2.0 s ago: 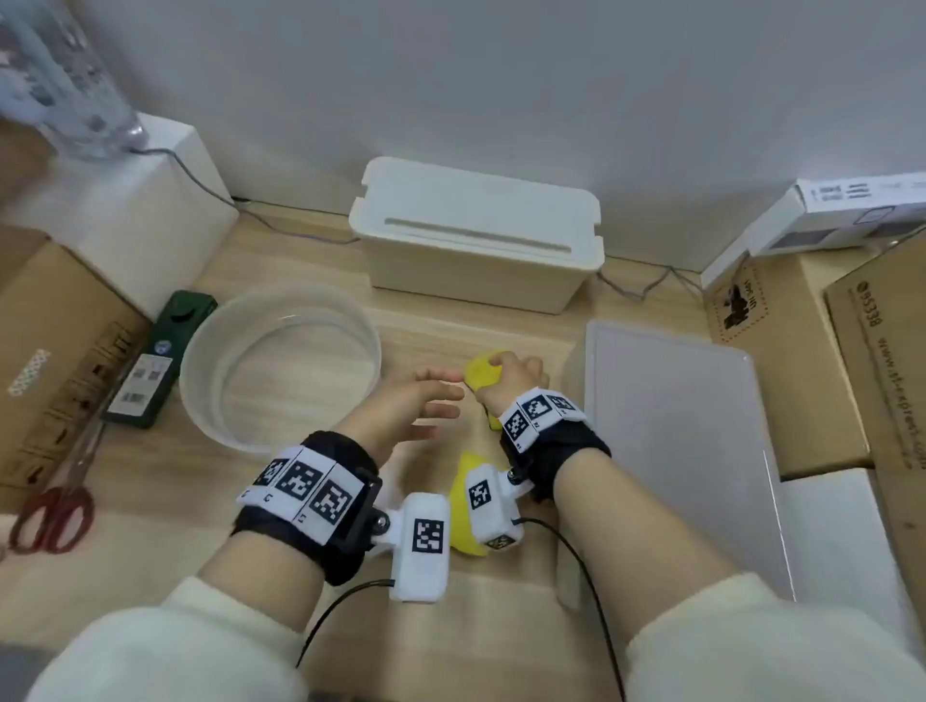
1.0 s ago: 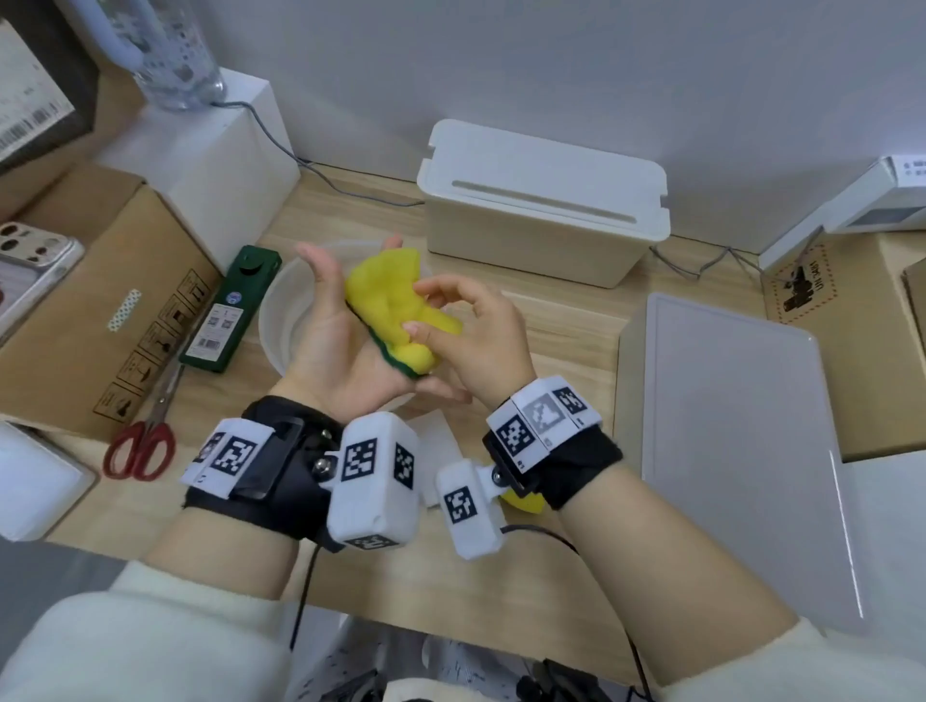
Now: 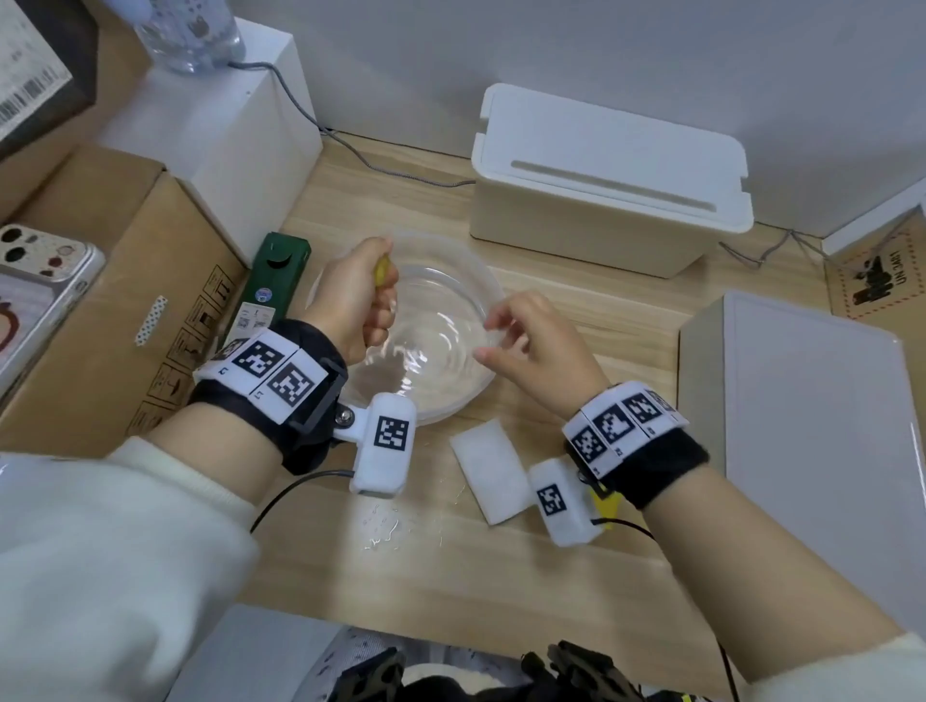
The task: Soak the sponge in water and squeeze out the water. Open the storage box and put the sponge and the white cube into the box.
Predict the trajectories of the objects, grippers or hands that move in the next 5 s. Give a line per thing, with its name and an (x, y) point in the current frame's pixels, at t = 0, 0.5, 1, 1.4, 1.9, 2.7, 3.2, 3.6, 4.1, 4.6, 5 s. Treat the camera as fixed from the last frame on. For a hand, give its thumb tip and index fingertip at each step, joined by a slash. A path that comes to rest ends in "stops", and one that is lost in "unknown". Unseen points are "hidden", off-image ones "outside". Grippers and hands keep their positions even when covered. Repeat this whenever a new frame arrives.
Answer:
yellow sponge with green backing: (380, 274) (395, 318) (399, 345) (433, 339) (366, 306) hidden hidden (394, 302) (638, 407) (701, 421) (696, 420)
white foam block: (492, 470) (493, 473) (498, 467) (496, 304) (478, 276) (436, 254) (452, 249) (524, 270) (678, 398) (734, 420) (730, 422)
left hand: (391, 236)/(387, 276) (402, 284)/(424, 275) (414, 301)/(429, 284) (470, 284)/(489, 284) (384, 268)/(401, 277) (390, 235)/(379, 296) (399, 239)/(381, 281) (423, 270)/(442, 277) (661, 363)/(685, 386) (720, 384)/(742, 406) (726, 389)/(722, 398)
right hand: (473, 350)/(479, 325) (483, 488)/(479, 425) (498, 511)/(483, 429) (485, 309)/(462, 267) (420, 221)/(443, 273) (400, 241)/(423, 281) (413, 225)/(433, 270) (479, 284)/(530, 225) (687, 365)/(641, 399) (742, 462)/(777, 426) (707, 513)/(758, 428)

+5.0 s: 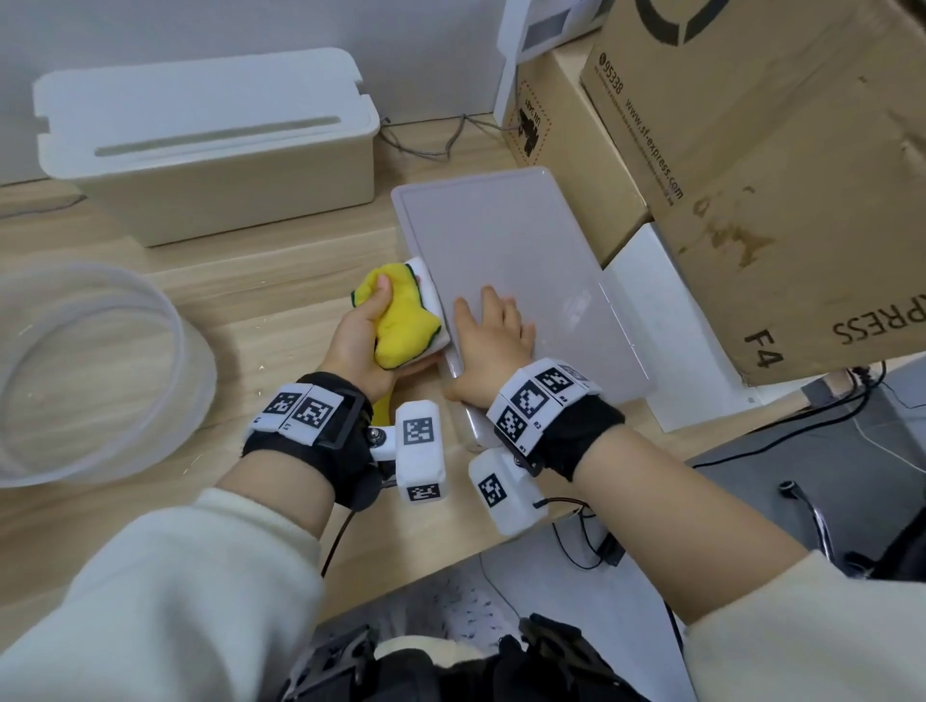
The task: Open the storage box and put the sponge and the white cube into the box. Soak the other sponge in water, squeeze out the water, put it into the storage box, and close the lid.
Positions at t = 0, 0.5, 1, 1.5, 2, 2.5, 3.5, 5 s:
yellow sponge with green backing: (398, 314) (403, 306) (441, 300) (412, 317) (408, 329) (434, 273) (384, 231) (480, 254)
white foam block: (430, 301) (435, 290) (478, 306) (450, 318) (447, 323) (481, 248) (423, 282) (423, 282)
yellow sponge with green backing: (382, 408) (382, 408) (382, 408) (382, 408) (382, 408) (382, 408) (382, 408) (230, 329)
grey storage box lid: (517, 290) (517, 290) (543, 154) (625, 184) (621, 230) (641, 240) stops
left hand: (393, 275)/(417, 284) (395, 265)/(428, 282) (442, 270)/(448, 279) (408, 284)/(410, 304) (402, 292)/(414, 302) (416, 227)/(461, 231) (377, 194)/(389, 186) (156, 306)/(147, 323)
right hand: (448, 386)/(458, 295) (441, 370)/(462, 271) (614, 241)/(571, 142) (720, 186)/(668, 122) (686, 234)/(651, 187) (469, 253)/(468, 256) (397, 215)/(402, 206) (223, 321)/(242, 310)

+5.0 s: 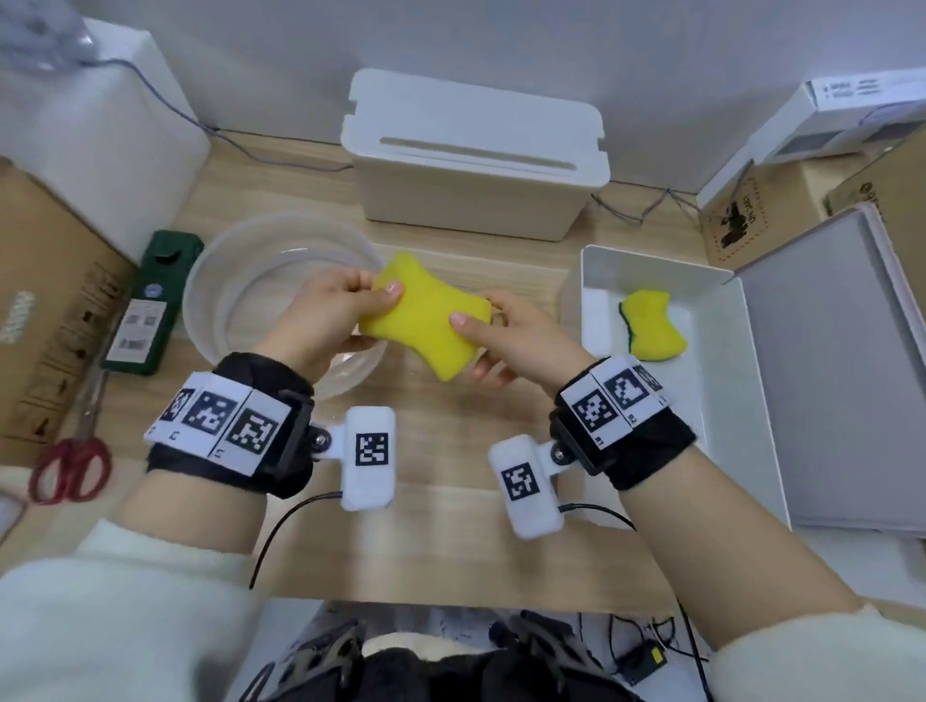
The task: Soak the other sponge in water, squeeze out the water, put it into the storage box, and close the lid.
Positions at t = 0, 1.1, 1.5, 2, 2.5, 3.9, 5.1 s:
yellow sponge with green backing: (427, 314) (214, 200) (223, 200) (254, 247) hidden (344, 277) (594, 401)
left hand: (404, 281)/(395, 293) (282, 227)/(286, 155) (262, 166)/(281, 190) (265, 189)/(246, 226) (271, 220)/(249, 246) (352, 283)/(362, 237) (587, 373)/(582, 352)
right hand: (449, 313)/(456, 306) (310, 228)/(272, 195) (345, 219)/(312, 210) (346, 229)/(312, 222) (339, 257)/(313, 247) (343, 250)/(351, 242) (628, 376)/(651, 367)

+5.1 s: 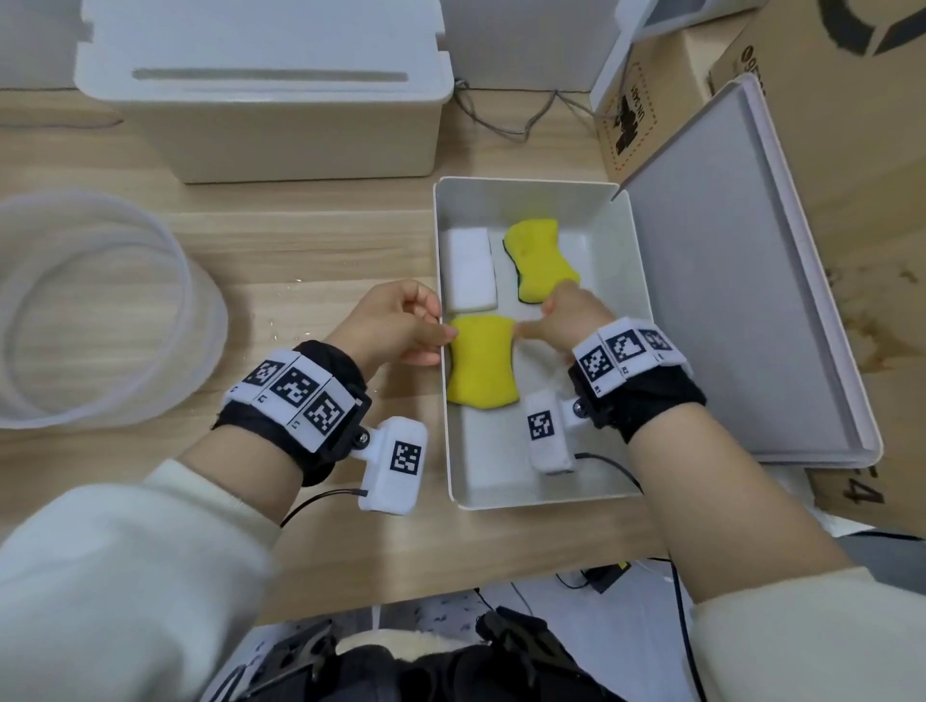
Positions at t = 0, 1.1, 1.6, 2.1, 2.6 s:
grey storage box lid: (745, 282) (710, 243) (673, 241) (572, 315) (560, 316)
left hand: (454, 336)/(439, 313) (453, 341)/(438, 323) (449, 345)/(436, 327) (462, 310)/(463, 323) (460, 328)/(437, 304)
right hand: (512, 327)/(541, 311) (735, 297)/(768, 223) (698, 321)/(681, 331) (480, 376)/(483, 369) (591, 370)/(688, 331)

